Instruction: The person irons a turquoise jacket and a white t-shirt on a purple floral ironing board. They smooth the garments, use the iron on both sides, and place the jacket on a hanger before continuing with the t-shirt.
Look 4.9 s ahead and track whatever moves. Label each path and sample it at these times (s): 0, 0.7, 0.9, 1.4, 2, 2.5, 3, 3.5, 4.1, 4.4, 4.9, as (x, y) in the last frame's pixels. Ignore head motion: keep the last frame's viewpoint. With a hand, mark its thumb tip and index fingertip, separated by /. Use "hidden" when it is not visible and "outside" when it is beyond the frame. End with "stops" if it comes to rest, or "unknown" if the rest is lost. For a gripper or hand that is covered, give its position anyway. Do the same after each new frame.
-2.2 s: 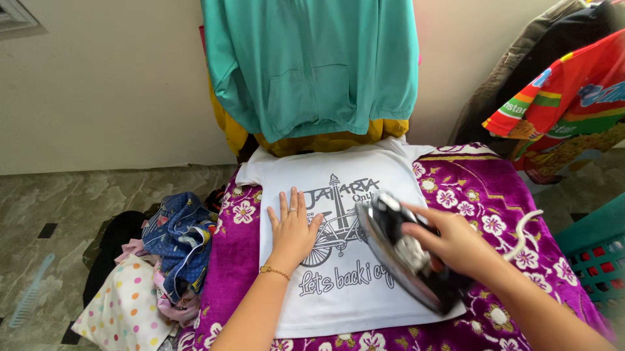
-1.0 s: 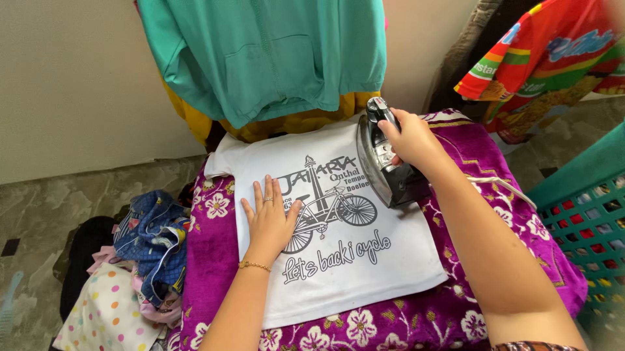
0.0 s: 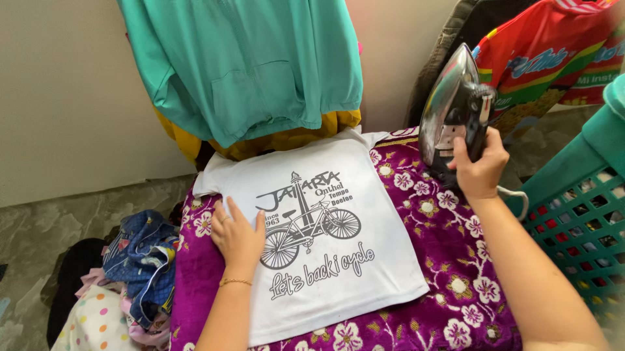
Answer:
black and silver iron: (455, 117) (459, 138) stops
white t-shirt with bicycle print: (312, 229) (313, 227) (314, 219) (376, 245) (374, 261) (356, 255) (278, 99) (323, 223) (331, 238) (325, 237) (332, 249)
left hand: (263, 214)/(228, 198) (244, 190)/(245, 193) (248, 172)/(253, 172) (292, 268)/(297, 264) (340, 161)/(328, 153) (205, 163)/(219, 161) (79, 53)/(72, 40) (222, 314)/(226, 306) (234, 322)/(225, 323) (231, 299)/(231, 306) outside
right hand: (454, 138)/(466, 134) (445, 216)/(475, 201) (405, 251)/(427, 234) (487, 241)/(483, 242) (504, 288)/(512, 287) (495, 224)/(486, 218) (441, 32)/(445, 33) (456, 274)/(446, 263) (455, 320)/(455, 305) (361, 309)/(352, 280) outside/(256, 333)

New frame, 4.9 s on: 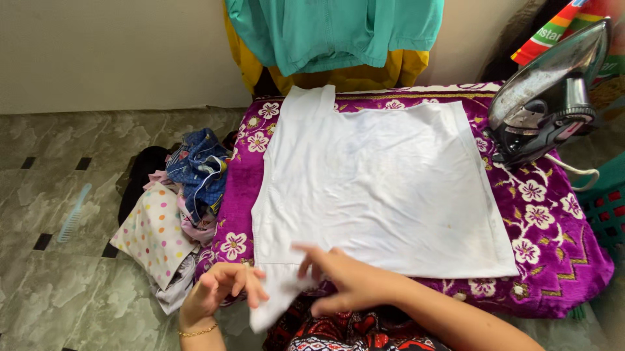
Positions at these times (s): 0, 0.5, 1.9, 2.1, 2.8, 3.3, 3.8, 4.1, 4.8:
black and silver iron: (547, 96) (547, 96) (547, 96) (547, 96) (547, 96) (557, 86) (503, 189) (433, 214) (474, 231)
white t-shirt with bicycle print: (376, 190) (358, 195) (379, 192) (376, 190) (373, 187) stops
left hand: (203, 280)/(233, 295) (260, 150)/(249, 148) (429, 108)/(429, 91) (464, 111)/(459, 102) (470, 93)/(462, 89) (498, 218)/(488, 169) (346, 143)/(323, 121) (346, 152)/(325, 130) (346, 151)/(324, 128)
right hand: (315, 314)/(292, 246) (404, 165)/(397, 152) (495, 220)/(512, 218) (492, 214)/(506, 215) (475, 220)/(488, 194) (528, 137)/(559, 116) (515, 153)/(519, 121) (424, 185)/(427, 160) (478, 197)/(495, 178)

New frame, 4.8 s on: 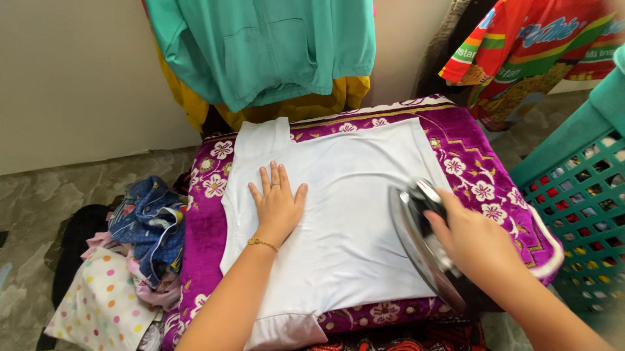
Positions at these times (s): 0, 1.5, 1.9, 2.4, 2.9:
black and silver iron: (435, 247) (418, 154) (453, 249) (381, 170) (404, 250)
left hand: (304, 187)/(279, 167) (305, 189)/(279, 168) (303, 192)/(278, 169) (302, 189)/(276, 168) (281, 191)/(255, 172)
right hand: (430, 216)/(441, 196) (413, 115)/(426, 110) (450, 219)/(459, 195) (372, 134)/(380, 126) (389, 221)/(392, 195)

